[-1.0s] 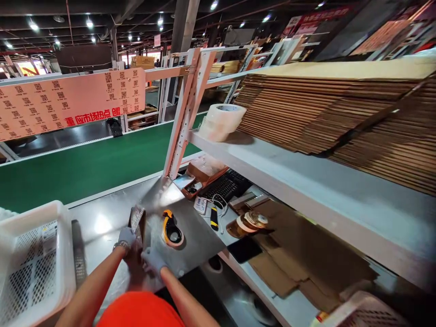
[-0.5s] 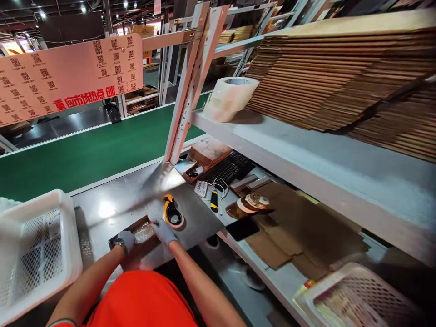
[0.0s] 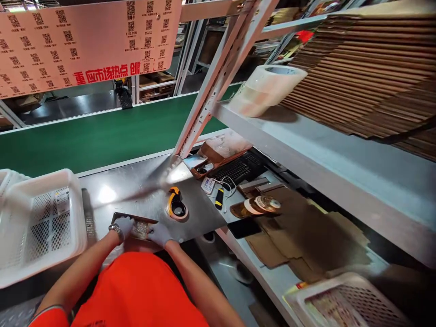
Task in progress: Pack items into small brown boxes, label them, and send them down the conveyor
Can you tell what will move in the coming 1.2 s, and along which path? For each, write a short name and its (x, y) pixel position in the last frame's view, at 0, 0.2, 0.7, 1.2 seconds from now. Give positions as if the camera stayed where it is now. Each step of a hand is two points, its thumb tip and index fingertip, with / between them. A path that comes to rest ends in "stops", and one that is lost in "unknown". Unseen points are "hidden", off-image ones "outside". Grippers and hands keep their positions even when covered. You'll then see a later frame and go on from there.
bubble-wrapped item: (141, 230) (134, 228) (131, 227) (130, 224)
left hand: (128, 228)/(132, 223) (120, 224)/(117, 214) (127, 235)/(122, 224) (127, 229)/(114, 217)
right hand: (148, 236)/(147, 237) (147, 236)/(145, 232) (134, 232)/(137, 233) (142, 227)/(137, 218)

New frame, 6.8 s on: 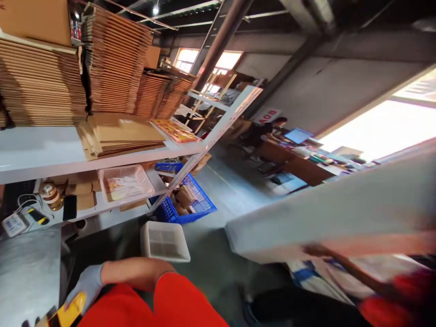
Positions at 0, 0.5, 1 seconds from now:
small brown cardboard box: hidden (24, 323) outside
yellow tape dispenser: (68, 312) (64, 295) hidden
right hand: (84, 312)/(78, 320) (84, 294)/(67, 296) unknown

